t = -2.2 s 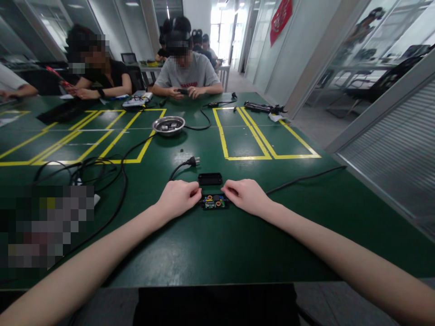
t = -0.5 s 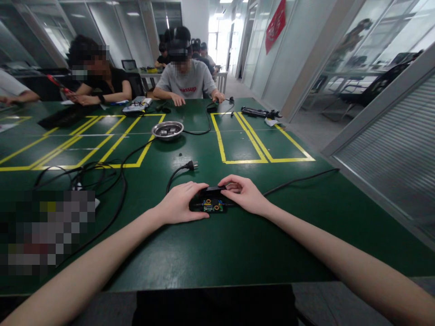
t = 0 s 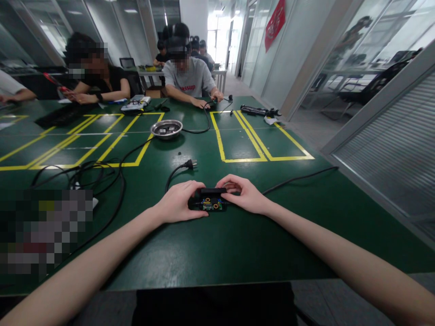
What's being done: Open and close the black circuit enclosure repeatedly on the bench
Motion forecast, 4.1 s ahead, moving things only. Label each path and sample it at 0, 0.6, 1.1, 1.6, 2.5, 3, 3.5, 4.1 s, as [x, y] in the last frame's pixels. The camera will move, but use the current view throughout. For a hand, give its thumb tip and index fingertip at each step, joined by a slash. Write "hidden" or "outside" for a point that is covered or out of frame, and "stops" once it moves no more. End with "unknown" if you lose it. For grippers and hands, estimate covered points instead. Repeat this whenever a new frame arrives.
left hand: [207, 215]/[205, 191] [207, 214]/[200, 200] [209, 214]/[201, 201] [208, 207]/[203, 198] [211, 202]/[207, 198] [212, 206]/[202, 200] [212, 205]/[209, 196] [213, 204]/[213, 195]
right hand: [221, 196]/[218, 190] [224, 209]/[223, 204] [222, 212]/[220, 207] [219, 207]/[209, 194] [216, 204]/[208, 195] [217, 205]/[209, 193] [214, 203]/[211, 195] [215, 210]/[204, 194]

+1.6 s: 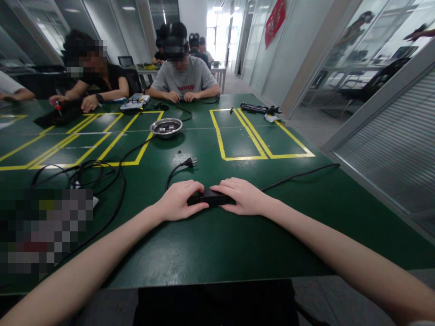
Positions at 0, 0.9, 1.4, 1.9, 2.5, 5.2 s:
black enclosure lid: [211, 195] [211, 194] [211, 194] [212, 194] [215, 196] [296, 153]
black enclosure base: [213, 203] [214, 202] [213, 201] [213, 200] [218, 204] [288, 160]
left hand: [209, 205]/[204, 196] [212, 200]/[208, 196] [212, 204]/[203, 198] [213, 203]/[209, 194] [214, 202]/[213, 193] [208, 203]/[216, 200]
right hand: [219, 205]/[210, 192] [217, 202]/[209, 194] [217, 203]/[209, 191] [215, 202]/[212, 193] [215, 208]/[204, 192] [301, 150]/[303, 149]

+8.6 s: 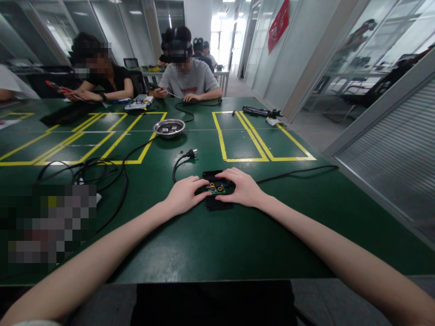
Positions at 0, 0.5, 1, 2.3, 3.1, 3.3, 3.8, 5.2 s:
black enclosure lid: [212, 175] [213, 174] [215, 175] [215, 175] [215, 175] [214, 174] [214, 181] [215, 189]
circuit board with power cord: [217, 188] [216, 188] [216, 185] [217, 201] [217, 197] [215, 194] [216, 194] [217, 198]
left hand: [210, 193]/[209, 185] [209, 190]/[209, 184] [203, 186]/[205, 185] [200, 195]/[196, 201] [202, 189]/[204, 189] [201, 183]/[204, 179] [209, 204]/[208, 186] [208, 203]/[208, 191]
right hand: [215, 198]/[213, 180] [214, 195]/[215, 180] [230, 184]/[232, 186] [233, 193]/[231, 198] [228, 185]/[224, 184] [229, 183]/[223, 180] [227, 184]/[220, 184] [230, 198]/[226, 193]

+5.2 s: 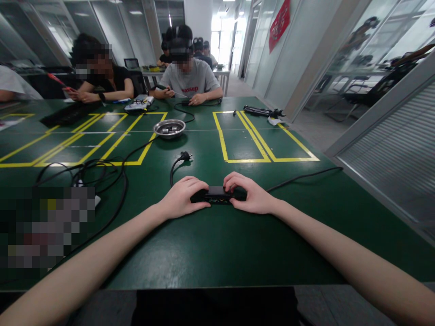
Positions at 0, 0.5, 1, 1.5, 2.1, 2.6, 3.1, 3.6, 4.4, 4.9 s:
left hand: [210, 205]/[209, 192] [210, 204]/[209, 195] [212, 200]/[212, 191] [215, 202]/[217, 190] [215, 200]/[214, 188] [214, 196]/[210, 188] [217, 203]/[215, 194] [218, 208]/[219, 182] [218, 203]/[216, 190] [218, 204]/[215, 191]
right hand: [232, 200]/[228, 195] [228, 203]/[223, 194] [222, 200]/[215, 189] [218, 204]/[218, 195] [222, 198]/[218, 189] [227, 196]/[216, 186] [219, 203]/[219, 195] [220, 199]/[219, 194] [223, 200]/[219, 193] [221, 204]/[218, 195]

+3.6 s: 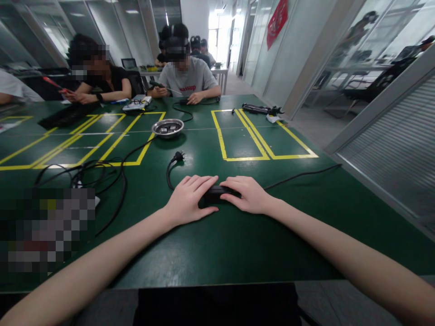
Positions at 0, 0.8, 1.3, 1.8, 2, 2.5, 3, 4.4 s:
black enclosure lid: [217, 192] [219, 192] [218, 194] [223, 196] [237, 161] [301, 140] [310, 144] [308, 156]
black enclosure base: [216, 200] [220, 197] [218, 199] [222, 202] [236, 165] [300, 144] [308, 148] [299, 161]
left hand: [218, 206]/[218, 180] [217, 201]/[215, 188] [217, 202]/[214, 190] [218, 204]/[219, 188] [211, 195]/[219, 178] [210, 199]/[218, 189] [210, 200]/[217, 190] [209, 201]/[216, 193]
right hand: [220, 197]/[219, 192] [223, 198]/[218, 191] [221, 202]/[217, 194] [221, 208]/[220, 198] [237, 169]/[244, 164] [294, 144]/[300, 142] [299, 150]/[307, 146] [320, 154]/[311, 151]

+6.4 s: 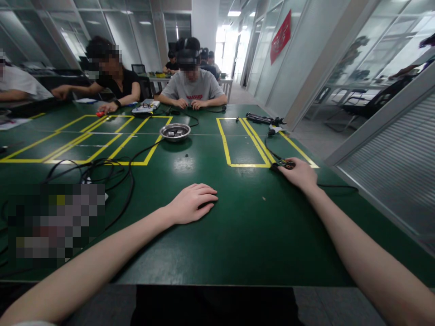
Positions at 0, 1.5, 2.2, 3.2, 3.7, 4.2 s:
black enclosure lid: [285, 161] [217, 189] [217, 186] stops
black enclosure base: [277, 169] [230, 227] [226, 220] [226, 215] [225, 215] [223, 213]
circuit board with power cord: [285, 165] [226, 207] [223, 201] [222, 200] stops
left hand: [213, 204]/[219, 202] [219, 225]/[218, 193] [211, 200]/[212, 199] [212, 200]/[212, 195] stops
right hand: [278, 166]/[283, 163] [223, 217]/[215, 204] [221, 213]/[218, 201] [220, 209]/[219, 196] [221, 210]/[216, 188] [218, 205]/[216, 189]

